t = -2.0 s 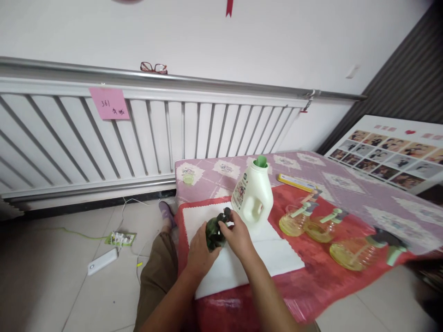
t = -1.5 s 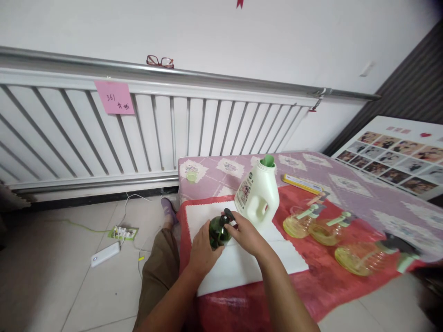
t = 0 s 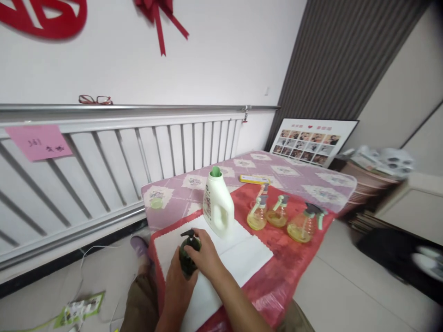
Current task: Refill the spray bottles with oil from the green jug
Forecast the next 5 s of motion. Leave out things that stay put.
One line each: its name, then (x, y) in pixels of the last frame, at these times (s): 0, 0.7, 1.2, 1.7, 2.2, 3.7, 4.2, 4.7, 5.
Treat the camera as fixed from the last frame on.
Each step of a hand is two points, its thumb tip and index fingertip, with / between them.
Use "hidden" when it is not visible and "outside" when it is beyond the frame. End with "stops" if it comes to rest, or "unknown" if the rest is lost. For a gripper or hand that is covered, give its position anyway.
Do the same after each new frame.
dark green bottle: (188, 259) (189, 258) (240, 248) (287, 234) (291, 239) (294, 241) stops
black pump head: (190, 238) (191, 240) (251, 228) (295, 220) stops
right hand: (188, 247)/(189, 232) (183, 274)/(193, 237) (232, 253)/(242, 229) (278, 237)/(287, 225) (286, 240)/(299, 229) unknown

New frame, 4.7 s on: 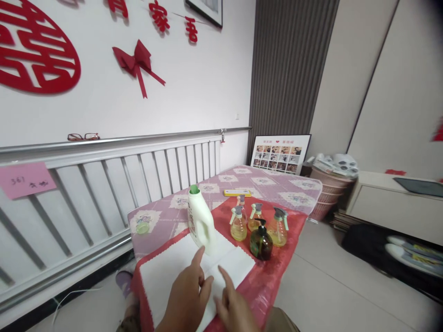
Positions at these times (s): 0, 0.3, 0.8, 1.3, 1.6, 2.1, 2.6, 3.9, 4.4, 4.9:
dark green bottle: (261, 243) (261, 243) (261, 243) (261, 243) (262, 239) (259, 245) (234, 264) (220, 272) stops
black pump head: (262, 225) (262, 225) (262, 225) (262, 225) (262, 226) (262, 238) (232, 249) (213, 254) (178, 243) (162, 265)
left hand: (206, 277)/(204, 252) (199, 249)/(198, 223) (206, 248)/(204, 222) (222, 306)/(222, 278) (233, 303)/(233, 278) (246, 263)/(244, 246) (231, 262)/(235, 249) (217, 267)/(213, 257) (182, 242)/(176, 246) (165, 263)/(163, 264)
right hand: (218, 304)/(218, 275) (237, 239)/(238, 216) (235, 238)/(238, 216) (261, 245)/(273, 230) (255, 244)/(269, 230) (252, 254)/(262, 236) (230, 277)/(228, 249) (222, 290)/(215, 256) stops

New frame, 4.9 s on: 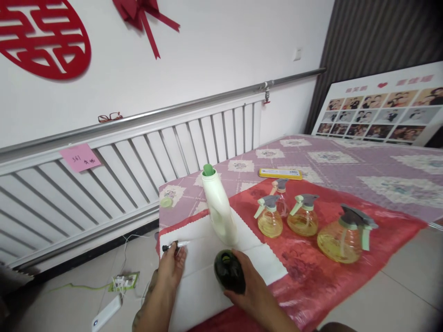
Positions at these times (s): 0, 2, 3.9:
dark green bottle: (229, 271) (163, 250) (181, 189)
pale green jug with handle: (219, 206) (222, 234) hidden
left hand: (178, 243)/(174, 244) (170, 259)/(153, 234) (175, 198)/(181, 173)
right hand: (231, 291)/(230, 251) (220, 250)/(222, 242) unknown

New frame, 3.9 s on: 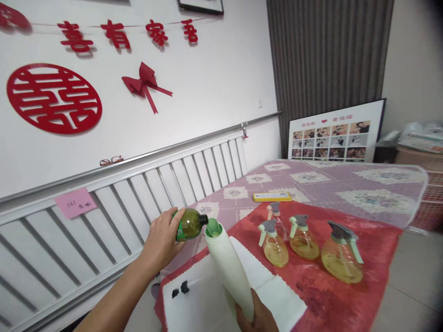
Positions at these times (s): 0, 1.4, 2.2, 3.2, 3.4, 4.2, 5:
left hand: (180, 236)/(185, 209) (175, 230)/(187, 206) (174, 227)/(188, 206) stops

